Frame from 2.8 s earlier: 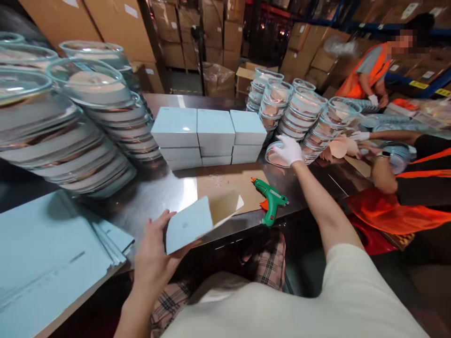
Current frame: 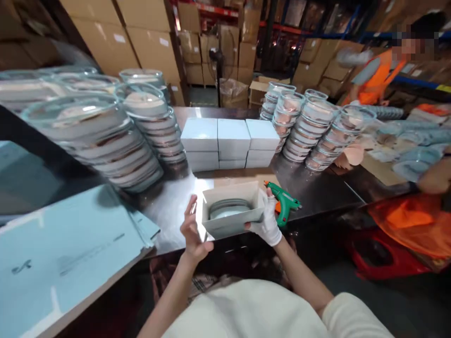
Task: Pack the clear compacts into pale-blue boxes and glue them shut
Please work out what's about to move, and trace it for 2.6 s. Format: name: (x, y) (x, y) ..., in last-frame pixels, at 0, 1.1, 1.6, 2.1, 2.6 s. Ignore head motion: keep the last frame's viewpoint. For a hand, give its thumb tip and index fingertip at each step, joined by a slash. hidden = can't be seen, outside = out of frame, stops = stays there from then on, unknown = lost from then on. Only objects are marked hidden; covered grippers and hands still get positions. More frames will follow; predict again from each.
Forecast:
pale-blue box: (233, 212) (231, 216) (242, 233) (239, 235) (236, 234)
green glue gun: (285, 201) (282, 200) (291, 218) (264, 224) (280, 198)
right hand: (241, 226)/(260, 188) (279, 208)/(286, 213) (271, 229)/(272, 230) (258, 240)/(264, 236) (281, 194)/(283, 206)

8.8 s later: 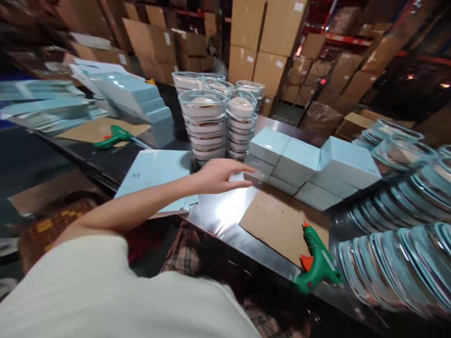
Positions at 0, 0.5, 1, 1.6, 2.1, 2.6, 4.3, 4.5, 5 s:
pale-blue box: (155, 177) (130, 182) (210, 262) (202, 272) (227, 252) (248, 271) (244, 273) (247, 265) (241, 266)
green glue gun: (317, 258) (317, 258) (317, 258) (317, 258) (317, 258) (317, 258) hidden (295, 286) (317, 264)
left hand: (248, 175)/(250, 164) (116, 156)/(109, 155) (201, 256)/(206, 255) (211, 258)/(215, 256) (204, 263)/(214, 238) (226, 291)/(230, 259) (250, 265)/(248, 252) (245, 260)/(241, 247) (237, 254)/(233, 240)

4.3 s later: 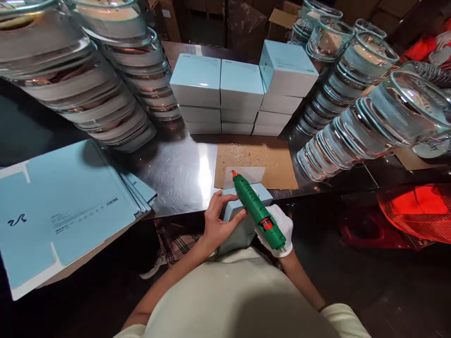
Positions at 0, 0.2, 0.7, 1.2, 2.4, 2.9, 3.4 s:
pale-blue box: (240, 218) (239, 211) (235, 215) (237, 223) (224, 183) (250, 187) (224, 183)
green glue gun: hidden (280, 200) (290, 176) (292, 180) stops
clear compact set: (409, 107) (409, 107) (409, 107) (409, 107) (430, 100) (304, 153) (223, 188)
left hand: (242, 209)/(236, 201) (236, 208)/(228, 200) (226, 209)/(218, 200) (224, 209)/(211, 195) (215, 210)/(185, 179) (242, 210)/(214, 178) (200, 214)/(199, 185)

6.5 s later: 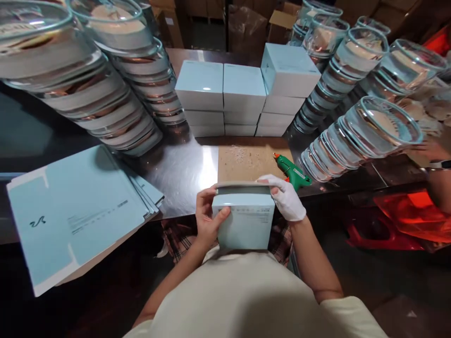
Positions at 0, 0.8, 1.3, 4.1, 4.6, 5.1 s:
pale-blue box: (244, 218) (239, 221) (236, 178) (248, 65) stops
pale-blue box: (76, 214) (76, 214) (76, 214) (248, 210) (229, 208) (242, 211)
green glue gun: (292, 173) (292, 173) (292, 173) (292, 173) (292, 177) (322, 186)
left hand: (228, 207)/(215, 193) (231, 202)/(227, 201) (180, 180)/(185, 164) (236, 237)/(230, 221) (221, 219)/(214, 209) (235, 208)/(230, 199)
right hand: (267, 193)/(255, 185) (257, 205)/(248, 197) (252, 194)/(249, 189) (265, 206)/(264, 193) (288, 189)/(296, 193) (297, 202)/(296, 199)

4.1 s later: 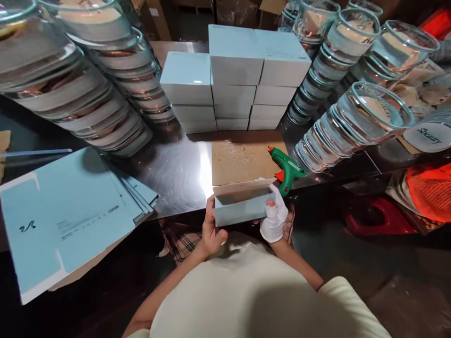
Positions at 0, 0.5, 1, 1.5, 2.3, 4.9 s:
pale-blue box: (243, 205) (225, 203) (238, 205) (240, 212) (238, 207) (253, 181)
green glue gun: (286, 169) (287, 169) (315, 176) (302, 171) (286, 166) (294, 192)
left hand: (232, 231)/(226, 216) (217, 215)/(209, 205) (230, 203)/(225, 194) (241, 203)/(235, 192) (225, 210)/(219, 198) (253, 212)/(224, 179)
right hand: (261, 199)/(260, 186) (284, 182)/(292, 186) (292, 194)/(291, 191) unknown

